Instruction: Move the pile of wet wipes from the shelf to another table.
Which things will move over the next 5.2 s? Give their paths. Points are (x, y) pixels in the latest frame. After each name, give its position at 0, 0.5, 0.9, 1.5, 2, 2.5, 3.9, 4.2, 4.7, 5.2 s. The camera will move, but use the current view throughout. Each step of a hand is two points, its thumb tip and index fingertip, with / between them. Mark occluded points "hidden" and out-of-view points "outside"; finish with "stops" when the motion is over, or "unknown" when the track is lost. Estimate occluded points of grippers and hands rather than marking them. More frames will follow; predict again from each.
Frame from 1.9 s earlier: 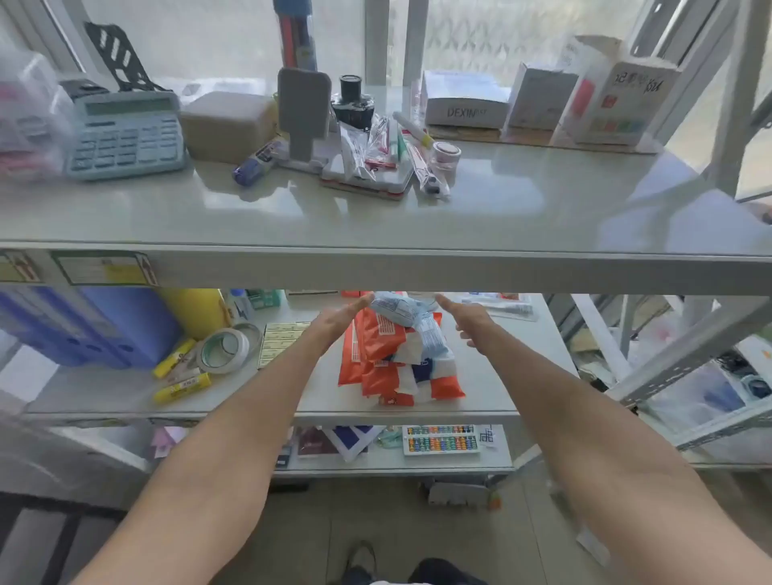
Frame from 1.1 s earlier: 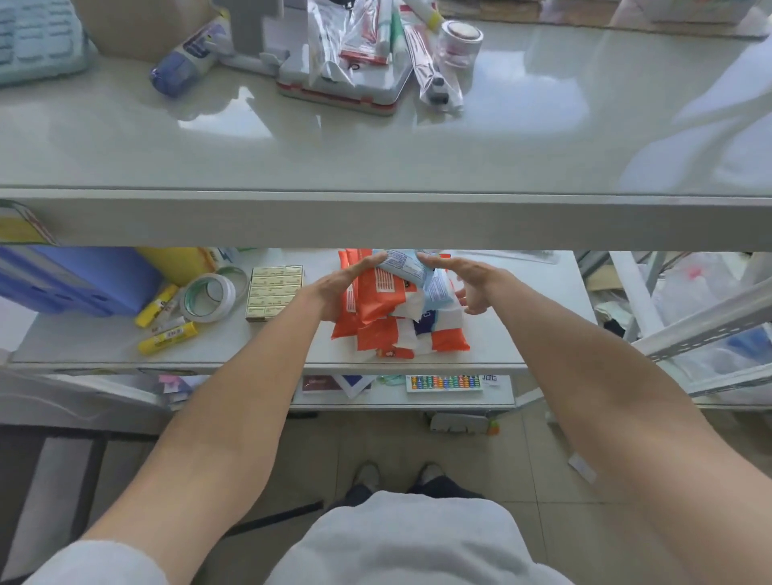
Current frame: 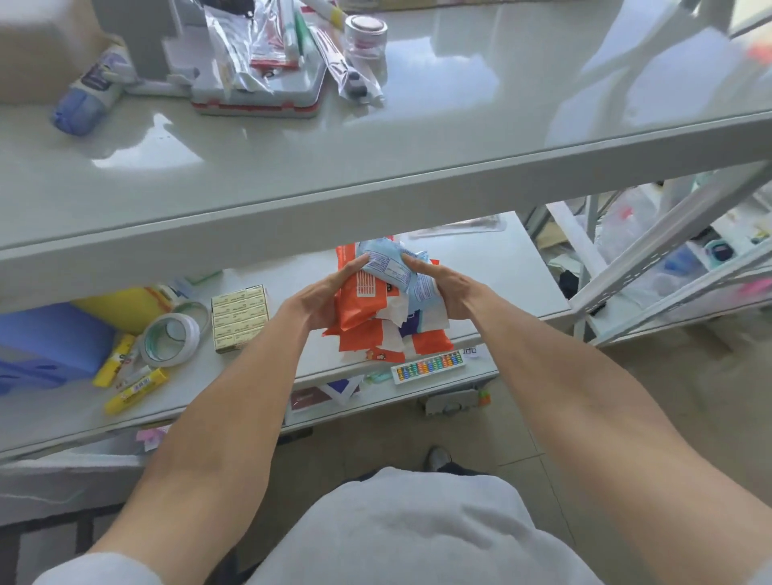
small light blue wipes pack: (385, 262) (562, 308) outside outside outside outside outside outside outside outside
small light blue wipes pack: (422, 292) (565, 358) (749, 510) outside outside outside outside outside outside outside
purple and white wipes pack: (417, 321) (538, 381) (690, 513) outside outside outside outside outside outside outside
orange and white wipes pack: (367, 293) (520, 310) (741, 436) outside outside outside outside outside outside outside
orange and white wipes pack: (431, 340) (536, 407) (664, 535) outside outside outside outside outside outside outside
left hand: (371, 260)/(381, 278) (538, 301)/(529, 313) outside/(717, 442) outside outside outside outside outside outside outside
right hand: (401, 259)/(391, 281) (564, 314)/(533, 320) outside/(738, 459) outside outside outside outside outside outside outside

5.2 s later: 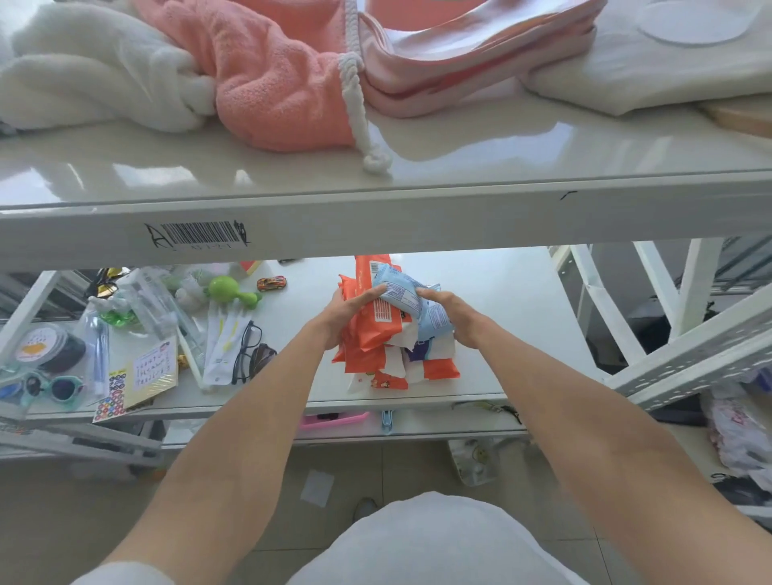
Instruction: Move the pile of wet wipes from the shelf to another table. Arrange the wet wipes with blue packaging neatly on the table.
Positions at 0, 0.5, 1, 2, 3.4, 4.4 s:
small light blue wipes pack: (397, 288) (399, 290) (414, 295) (515, 321) (537, 340) (537, 340)
small light blue wipes pack: (432, 318) (429, 316) (431, 318) (431, 318) (420, 313) (491, 318)
orange and white wipes pack: (380, 304) (379, 300) (380, 286) (401, 272) (385, 290) (407, 299)
orange and white wipes pack: (349, 330) (346, 340) (366, 344) stops
left hand: (387, 290)/(377, 290) (390, 286)/(355, 271) (385, 284)/(383, 272) (420, 305)/(429, 298) (405, 313)/(347, 287) (384, 320)/(383, 279)
right hand: (411, 291)/(406, 302) (422, 278)/(424, 299) (408, 319)/(409, 297) (500, 324)/(508, 324) (409, 329)/(423, 302) (492, 309)/(485, 305)

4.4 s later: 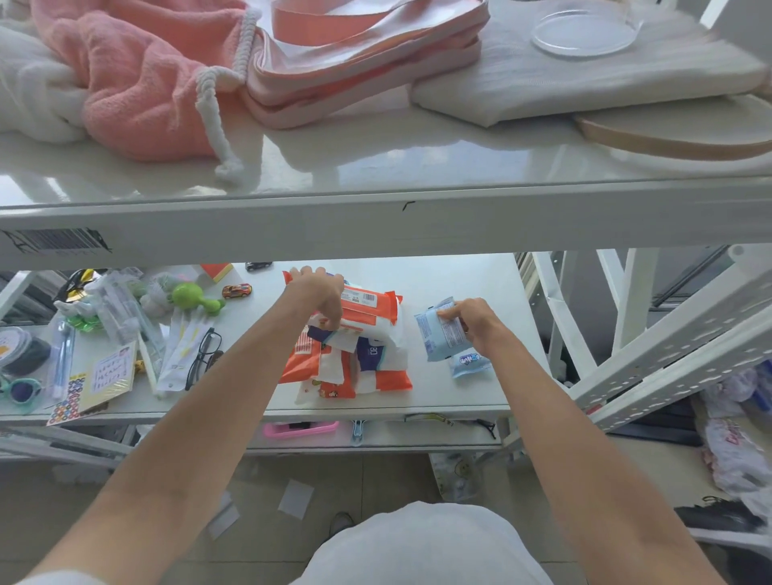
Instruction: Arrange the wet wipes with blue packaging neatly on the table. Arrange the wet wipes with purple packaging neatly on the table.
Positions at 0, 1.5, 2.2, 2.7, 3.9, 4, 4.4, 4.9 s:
small light blue wipes pack: (468, 359) (466, 344) (477, 369) (481, 385) (507, 364) stops
small light blue wipes pack: (442, 329) (501, 343) (476, 333) (480, 329) (465, 356) stops
purple and white wipes pack: (323, 334) (323, 334) (323, 334) (323, 334) (323, 334) (323, 334) (323, 334) (339, 312)
orange and white wipes pack: (359, 309) (346, 308) (346, 308) (346, 308) (343, 303) (337, 302) (400, 285) (427, 311)
left hand: (329, 329)/(334, 288) (450, 374)/(459, 336) (476, 365)/(449, 359) (451, 360)/(485, 325) (400, 321)/(402, 320) (342, 308)/(345, 302) (310, 289)/(304, 303) (343, 306)/(317, 316)
right hand: (442, 320)/(437, 315) (522, 357)/(518, 338) (497, 340)/(489, 324) (486, 371)/(495, 371) (400, 327)/(403, 297) (369, 339)/(371, 292) (393, 293)/(396, 285) (435, 303)/(454, 314)

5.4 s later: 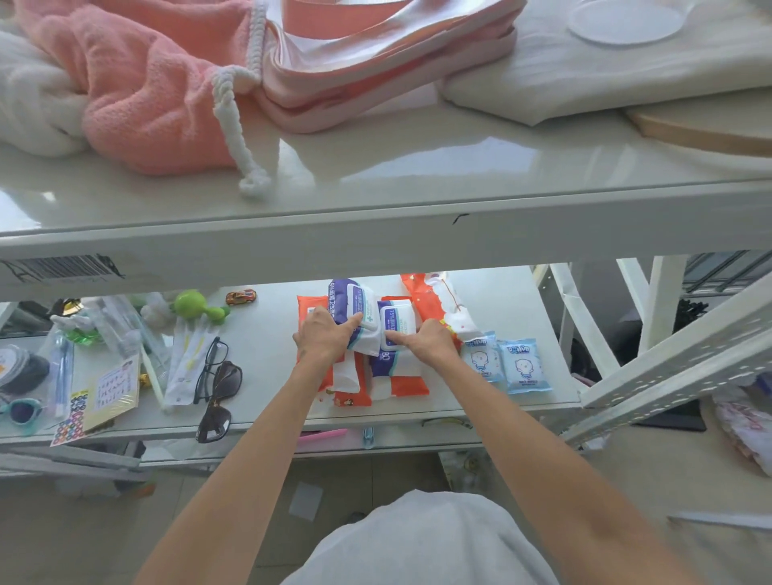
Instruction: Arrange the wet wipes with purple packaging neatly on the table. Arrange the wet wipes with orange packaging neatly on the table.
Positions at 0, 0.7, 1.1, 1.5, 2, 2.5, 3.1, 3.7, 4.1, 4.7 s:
purple and white wipes pack: (353, 314) (420, 303) (493, 290) (485, 295) (462, 303) stops
purple and white wipes pack: (396, 334) (475, 305) (529, 293) (517, 296) stops
orange and white wipes pack: (314, 320) (314, 320) (314, 320) (314, 320) (314, 320) (324, 342) (323, 336) (324, 340) (331, 347) (355, 354)
orange and white wipes pack: (407, 382) (407, 382) (407, 382) (407, 382) (407, 382) (385, 344) (393, 322) (387, 332) (389, 336) (410, 339)
left hand: (358, 309)/(334, 321) (420, 309)/(410, 312) (483, 290)/(475, 298) (467, 305)/(455, 307) (339, 326)/(308, 323) (328, 348)/(305, 349) (329, 350)/(313, 356) (370, 374)/(365, 362) (334, 347)/(314, 359) (360, 348)/(325, 355)
right hand: (385, 331)/(409, 343) (474, 298)/(487, 307) (539, 285)/(537, 291) (538, 302)/(537, 299) (457, 297)/(453, 293) (318, 351)/(346, 370) (384, 354)/(384, 354) (385, 340)/(421, 326) (387, 341)/(424, 333) (396, 343)/(424, 341)

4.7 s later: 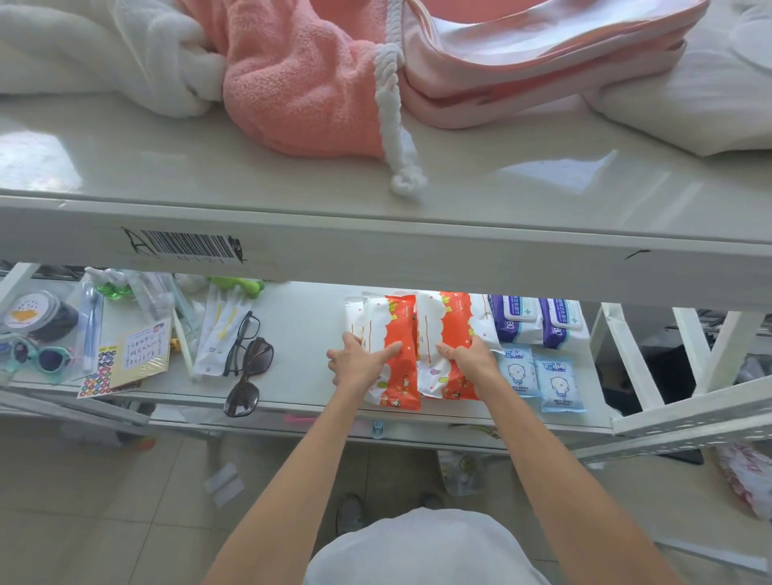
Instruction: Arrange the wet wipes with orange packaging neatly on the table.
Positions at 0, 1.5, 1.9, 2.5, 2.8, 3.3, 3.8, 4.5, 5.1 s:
orange and white wipes pack: (480, 318) (480, 318) (480, 318) (480, 318) (480, 318) (480, 318) (480, 318) (480, 318) (455, 310)
orange and white wipes pack: (391, 349) (336, 337) (337, 335) (336, 337) (335, 337) (336, 338) (337, 336) (343, 333) (344, 334)
orange and white wipes pack: (445, 340) (424, 344) (419, 338) (390, 345) (402, 353) (426, 306) (431, 338) (397, 358) (389, 363)
left hand: (398, 344)/(359, 345) (342, 320)/(328, 321) (342, 317)/(321, 316) (345, 324)/(309, 301) (344, 326)/(324, 331) (343, 326)/(322, 330) (344, 325)/(327, 327) (348, 321)/(336, 321) (347, 326)/(339, 325)
right hand: (433, 343)/(456, 343) (349, 323)/(341, 336) (401, 354)/(452, 348) (374, 371)/(417, 342) (378, 365)/(427, 361) (449, 308)/(463, 308) (445, 305)/(461, 303) (378, 360)/(413, 326) (444, 330)/(485, 333)

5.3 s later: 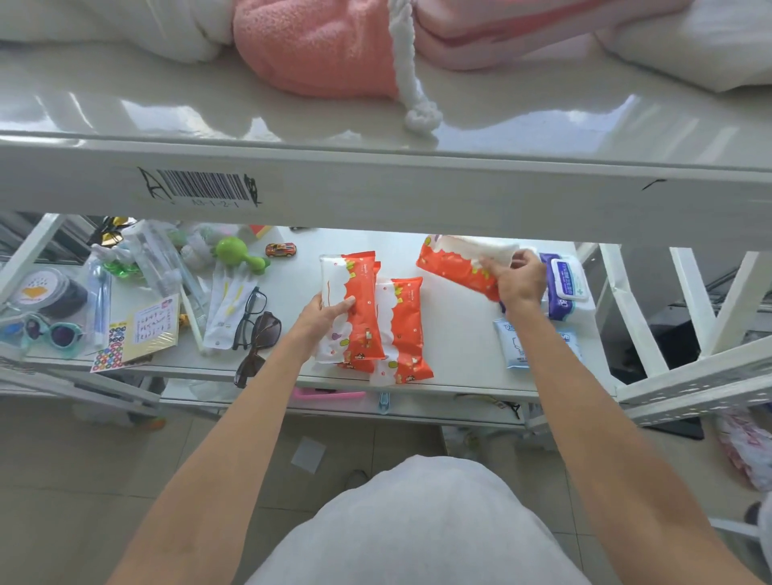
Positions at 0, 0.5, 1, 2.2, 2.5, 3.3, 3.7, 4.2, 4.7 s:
orange and white wipes pack: (467, 264) (424, 310) (406, 309) (403, 312) (410, 301) (419, 281) (449, 287) (440, 283) (455, 279)
orange and white wipes pack: (350, 306) (348, 311) (351, 313) (360, 288) (368, 307) (361, 319) (367, 311) (375, 313) (376, 310)
orange and white wipes pack: (403, 330) (403, 330) (403, 330) (433, 311) (442, 302) (447, 317) (429, 311) stops
orange and white wipes pack: (362, 363) hidden hidden (373, 346) (383, 355) (389, 347) stops
left hand: (355, 296)/(346, 297) (353, 302)/(345, 297) (353, 300)/(335, 295) (386, 335)/(382, 296) (391, 282)/(387, 285) (357, 297)/(342, 304) (356, 282)/(340, 292) (366, 291)/(365, 296) (378, 312)/(353, 281)
right hand: (476, 258)/(499, 264) (427, 275)/(440, 283) (399, 296)/(427, 288) (406, 340)/(421, 288) (410, 289)/(423, 280) (406, 290)/(419, 301) (443, 295)/(444, 304) (432, 289)/(444, 296) (441, 271)/(448, 288)

